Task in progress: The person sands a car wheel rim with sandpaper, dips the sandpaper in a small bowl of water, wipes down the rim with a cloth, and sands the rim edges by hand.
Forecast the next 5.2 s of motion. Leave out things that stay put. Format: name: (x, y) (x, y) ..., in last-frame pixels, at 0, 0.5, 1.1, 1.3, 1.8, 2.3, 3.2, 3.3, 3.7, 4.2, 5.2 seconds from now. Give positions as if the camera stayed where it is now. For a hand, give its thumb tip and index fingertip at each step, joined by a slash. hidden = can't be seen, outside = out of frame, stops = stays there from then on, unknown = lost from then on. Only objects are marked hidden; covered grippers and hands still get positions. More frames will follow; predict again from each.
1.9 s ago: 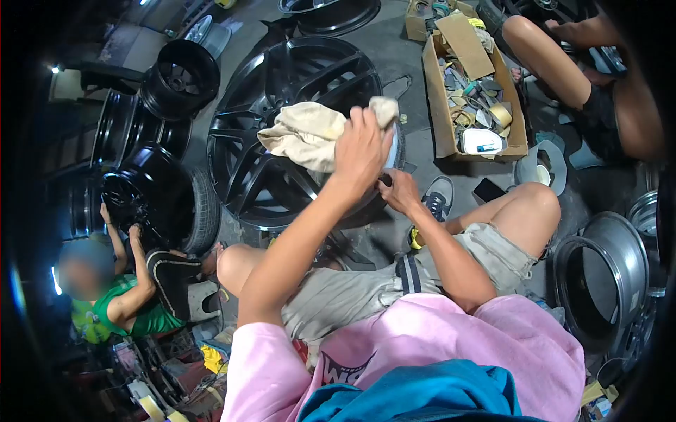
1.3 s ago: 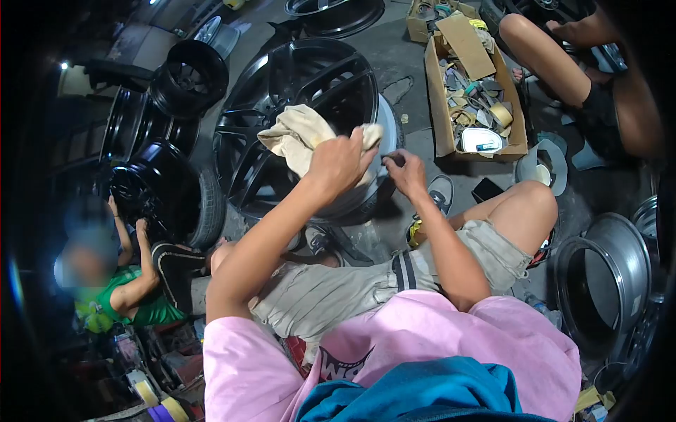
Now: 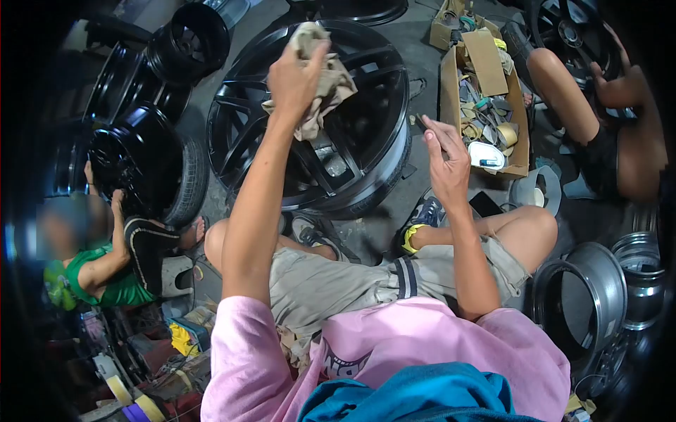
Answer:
beige cloth rag: (320, 82) (314, 95) stops
small dark sandpaper piece: (423, 120) (404, 122) (400, 118) (387, 141) (398, 123) (389, 140) (398, 121) (386, 146) (378, 154) (400, 117) (386, 140)
left hand: (328, 44)/(315, 47) (376, 87)/(347, 72) stops
right hand: (428, 132)/(423, 118) (408, 137)/(397, 119) (410, 141)/(398, 122) (402, 157)/(388, 140) (412, 137)/(401, 120) (401, 159)/(390, 141) (411, 137)/(401, 119) (402, 157)/(391, 140) (397, 174)/(380, 155) (418, 137)/(405, 118) (404, 160)/(388, 138)

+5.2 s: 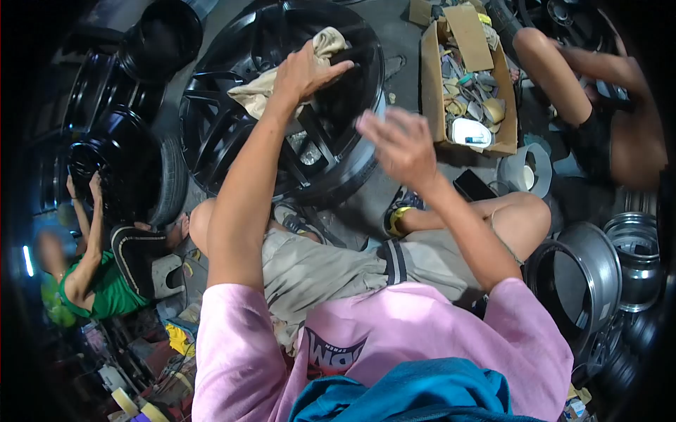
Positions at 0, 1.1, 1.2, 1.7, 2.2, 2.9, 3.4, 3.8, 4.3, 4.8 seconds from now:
beige cloth rag: (280, 79) (280, 78) (281, 79) (309, 81) (299, 133) (296, 78) (291, 82) stops
small dark sandpaper piece: (360, 123) (368, 107) (380, 83) (416, 122) (433, 125) (390, 98) (391, 93) (385, 108) (394, 88) (387, 102)
left hand: (350, 67)/(317, 48) (354, 62)/(318, 49) (350, 61)/(321, 47) (382, 36)/(368, 36) (352, 175)/(346, 154) (312, 60)/(293, 61) stops
right hand: (382, 143)/(362, 121) (385, 131)/(371, 109) (391, 107)/(382, 82) (425, 128)/(415, 116) (421, 120)/(426, 117) (376, 99)/(384, 107) (376, 97)/(390, 105) (373, 106)/(390, 115) (378, 92)/(396, 102) (373, 105)/(392, 112)

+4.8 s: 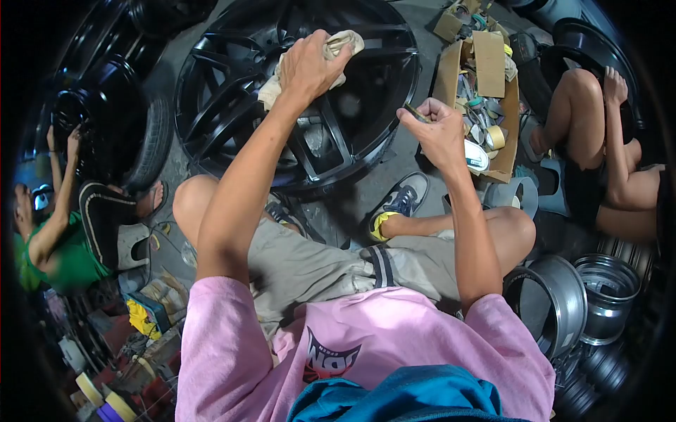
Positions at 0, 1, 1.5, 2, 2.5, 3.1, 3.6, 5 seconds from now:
beige cloth rag: (316, 65) (316, 65) (317, 64) (317, 64) (319, 64) (327, 60) (330, 59) (333, 106)
small dark sandpaper piece: (416, 113) (421, 105) (414, 111) (417, 108) (414, 107) (416, 108) (403, 131) (389, 174)
left hand: (353, 47)/(326, 44) (352, 50)/(327, 48) (350, 46)/(325, 45) (351, 48)/(326, 46) (352, 48)/(327, 47) (353, 47)/(328, 44) (353, 45)/(327, 45) (410, 113)/(389, 103)
right hand: (402, 112)/(418, 123) (403, 105)/(418, 117) (400, 111)/(415, 122) (404, 110)/(422, 122) (399, 106)/(419, 118) (403, 100)/(401, 124) (390, 121)/(389, 144) (380, 175)/(389, 177)

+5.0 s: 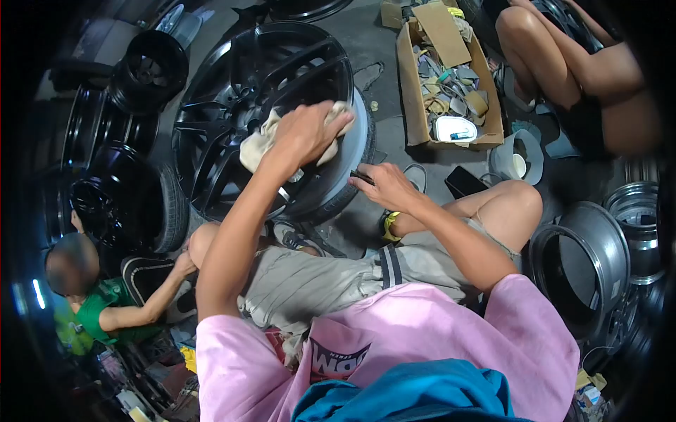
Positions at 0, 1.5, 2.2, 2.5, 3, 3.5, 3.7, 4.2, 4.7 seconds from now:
beige cloth rag: (283, 137) (264, 101) (267, 98) (264, 103) (259, 106) (261, 105) (262, 104) (267, 103) (267, 102)
small dark sandpaper piece: (362, 176) (346, 126) (352, 123) (349, 118) (335, 154) (346, 119) (342, 145) (369, 86) (390, 88)
left hand: (349, 117)/(334, 114) (293, 97)/(272, 81) (294, 98)/(273, 80) (293, 97)/(271, 82) (290, 97)/(269, 81) (292, 98)/(271, 82) (293, 98)/(271, 82) (294, 95)/(272, 77) (354, 99)/(325, 118)
right hand: (353, 180)/(364, 180) (359, 134)/(341, 113) (364, 137)/(350, 116) (365, 128)/(343, 109) (356, 169)/(328, 156) (362, 128)/(343, 112) (357, 151)/(339, 136) (376, 98)/(366, 85) (399, 94)/(393, 84)

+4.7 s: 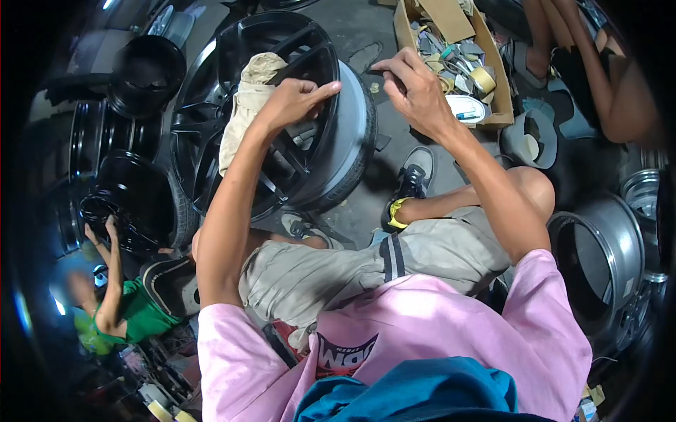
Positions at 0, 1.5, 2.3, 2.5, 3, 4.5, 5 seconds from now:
beige cloth rag: (249, 101) (253, 86) (249, 114) (252, 113) (250, 118) (249, 126) (239, 125)
small dark sandpaper piece: (377, 72) (373, 104) (378, 105) (374, 106) (372, 103) (369, 103) hidden
left hand: (340, 87)/(312, 109) (320, 67)/(316, 51) (251, 134)/(244, 126) (253, 130)/(246, 125) (275, 113)/(261, 109) (296, 131)/(286, 119) (303, 130)/(290, 135)
right hand: (387, 78)/(380, 67) (379, 110)/(375, 99) (370, 110)/(366, 102) (369, 109)/(365, 101) (376, 110)/(378, 98) (366, 103)/(369, 101) (368, 119)/(370, 111)

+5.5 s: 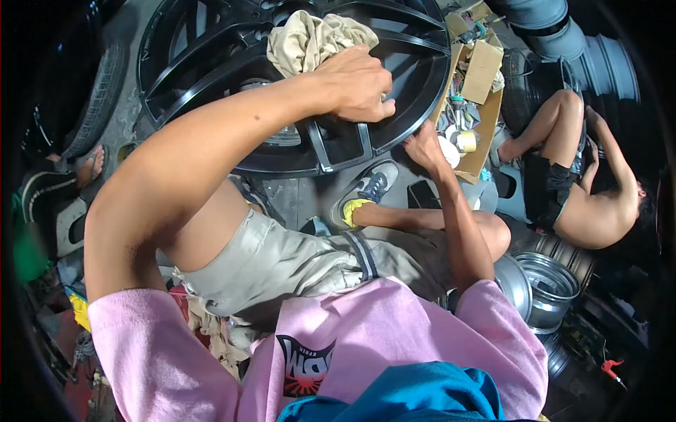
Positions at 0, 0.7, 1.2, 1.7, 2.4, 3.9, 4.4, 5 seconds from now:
beige cloth rag: (315, 47) (342, 62) (353, 75) (356, 78) (366, 77) stops
small dark sandpaper piece: hidden (380, 157) (387, 160) (404, 157) (414, 147) (414, 135) (415, 135) (381, 170)
left hand: (391, 104)/(368, 95) (420, 125)/(402, 115) (422, 120)/(404, 113) (437, 103)/(416, 97) (384, 88)/(373, 71) (386, 89)/(373, 74) stops
right hand: (400, 129)/(399, 116) (375, 161)/(375, 155) (383, 165)/(384, 155) (401, 161)/(405, 148) (428, 132)/(418, 127) (424, 122)/(411, 124) (428, 116)/(419, 117) (387, 151)/(378, 155)

